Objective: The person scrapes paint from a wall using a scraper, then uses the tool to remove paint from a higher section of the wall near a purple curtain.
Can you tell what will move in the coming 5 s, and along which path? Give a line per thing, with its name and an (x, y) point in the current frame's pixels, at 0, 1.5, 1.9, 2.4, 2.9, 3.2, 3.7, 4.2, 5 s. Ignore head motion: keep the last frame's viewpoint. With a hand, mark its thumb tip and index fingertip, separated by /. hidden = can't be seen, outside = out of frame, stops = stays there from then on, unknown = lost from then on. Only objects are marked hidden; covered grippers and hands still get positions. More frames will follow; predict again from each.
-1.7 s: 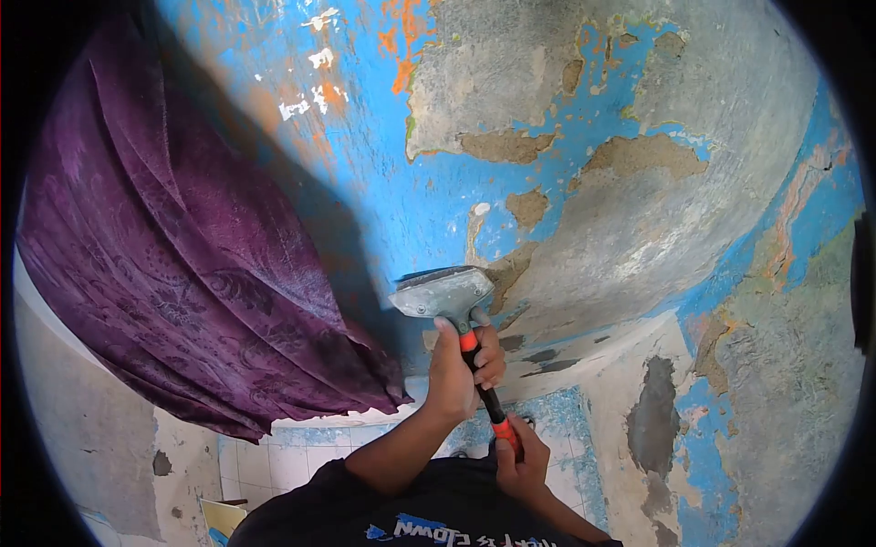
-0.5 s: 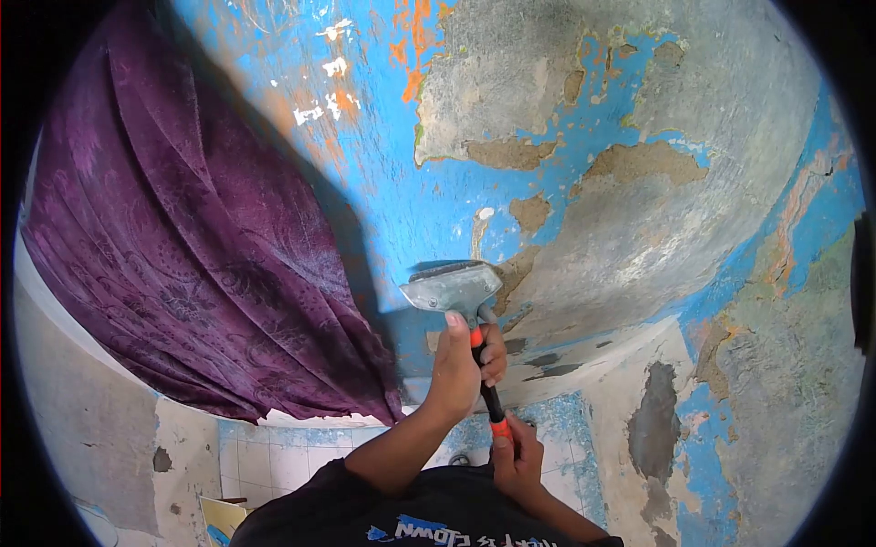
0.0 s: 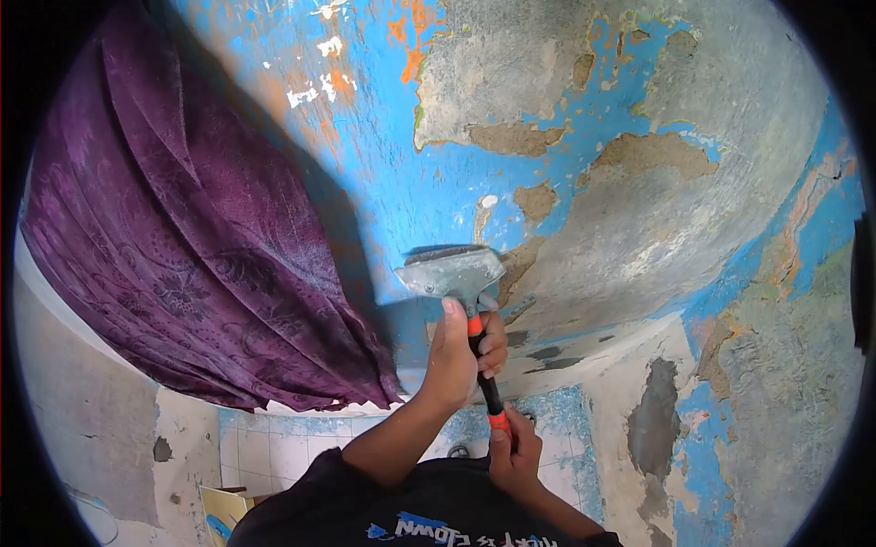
left hand: (442, 297)/(493, 313) (435, 293)/(488, 316) (440, 283)/(484, 338) (439, 283)/(492, 319) (442, 287)/(500, 314) (447, 292)/(497, 305) (449, 295)/(484, 345) (440, 293)/(475, 343) (443, 296)/(492, 314)

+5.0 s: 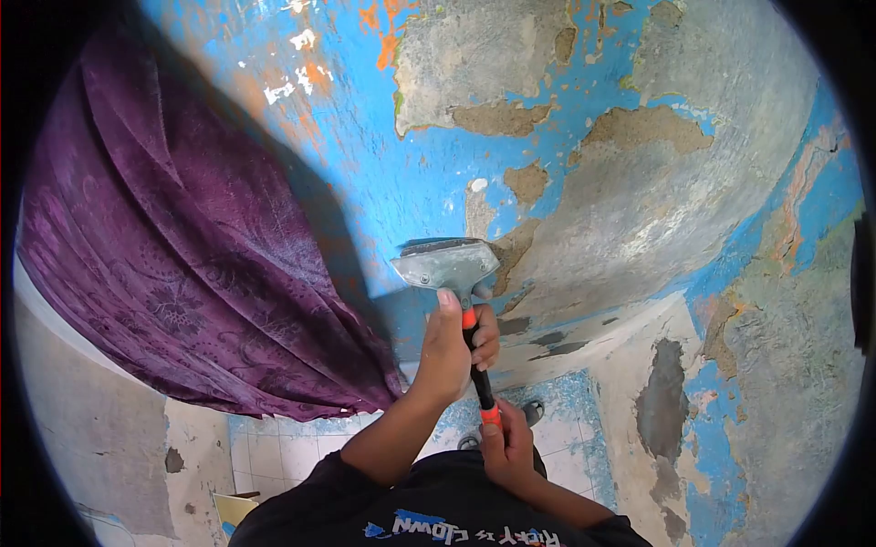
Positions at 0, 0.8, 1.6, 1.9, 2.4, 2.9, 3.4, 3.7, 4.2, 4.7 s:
paint scraper with black and orange handle: (468, 316) (471, 306) (478, 283) (479, 287) (482, 285) (484, 279) (484, 272) (483, 269) (470, 309) (470, 310)
left hand: (438, 286)/(490, 301) (437, 276)/(490, 291) (443, 244)/(503, 258) (443, 254)/(504, 268) (445, 250)/(501, 272) (446, 247)/(506, 264) (450, 241)/(506, 254) (445, 238)/(507, 252) (443, 277)/(492, 298) (444, 282)/(491, 294)
right hand: (487, 426)/(493, 400) (491, 419)/(499, 391) (499, 412)/(505, 383) (497, 418)/(504, 388) (498, 414)/(505, 385) (503, 404)/(510, 374) (505, 401)/(513, 370) (507, 400)/(513, 368) (484, 415)/(489, 391) (480, 417)/(484, 392)

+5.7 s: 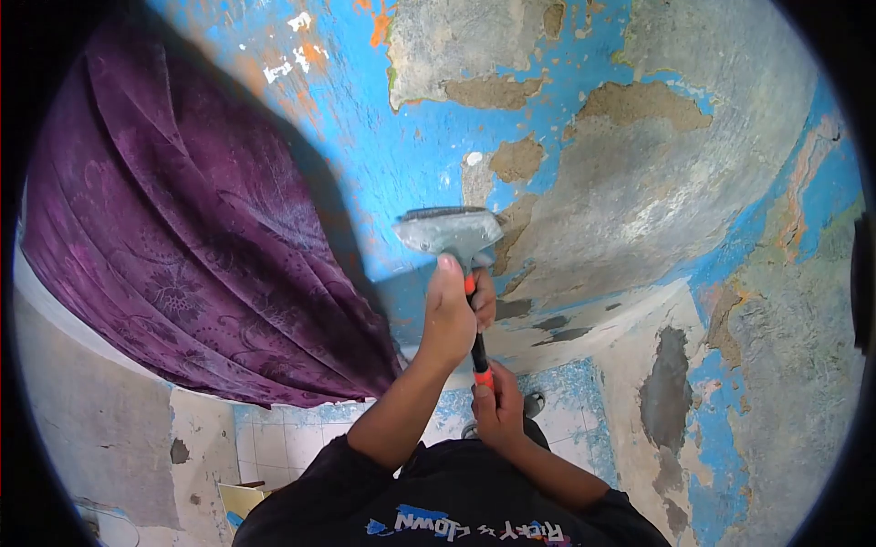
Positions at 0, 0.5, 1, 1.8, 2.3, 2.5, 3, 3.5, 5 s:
left hand: (440, 252)/(490, 266) (434, 265)/(485, 283) (438, 258)/(491, 279) (445, 257)/(493, 274) (452, 261)/(500, 283) (451, 256)/(500, 277) (444, 254)/(494, 275) (439, 252)/(492, 279) (452, 234)/(503, 253)

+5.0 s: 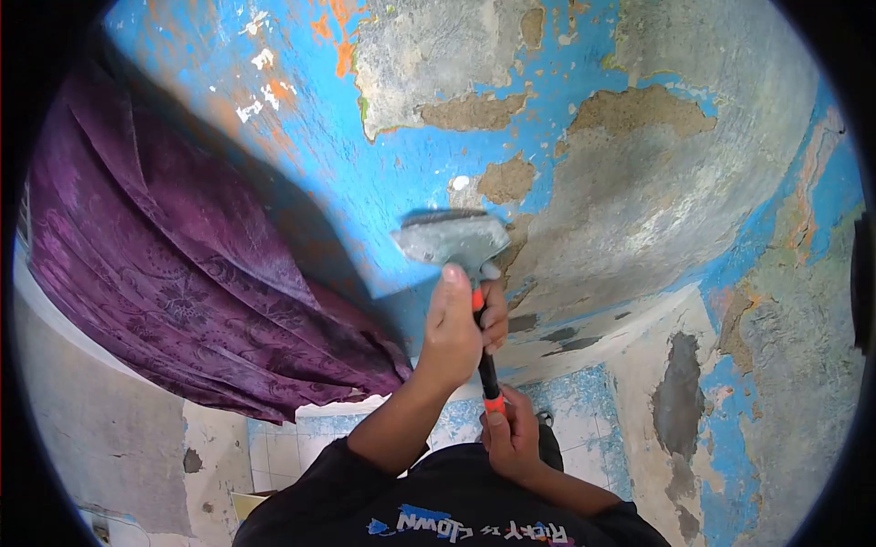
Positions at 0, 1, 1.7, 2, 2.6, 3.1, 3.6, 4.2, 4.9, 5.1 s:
left hand: (442, 260)/(498, 276) (454, 272)/(502, 288) (439, 274)/(494, 313) (447, 275)/(495, 288) (436, 261)/(496, 289) (447, 278)/(489, 312) (439, 264)/(495, 300) (456, 262)/(500, 307) (448, 276)/(488, 322) (450, 283)/(489, 319)

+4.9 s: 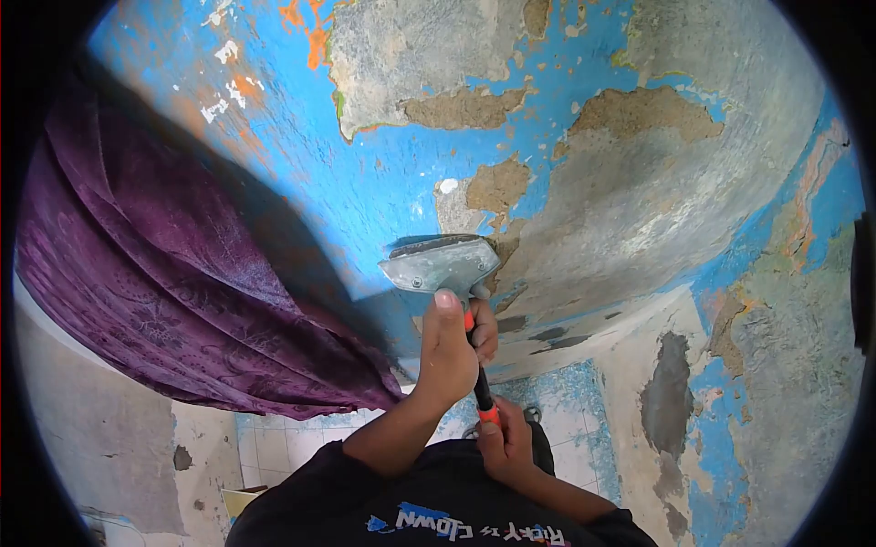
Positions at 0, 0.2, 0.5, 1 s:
left hand: (433, 285)/(476, 333) (435, 293)/(477, 329) (434, 289)/(487, 315) (440, 282)/(479, 329)

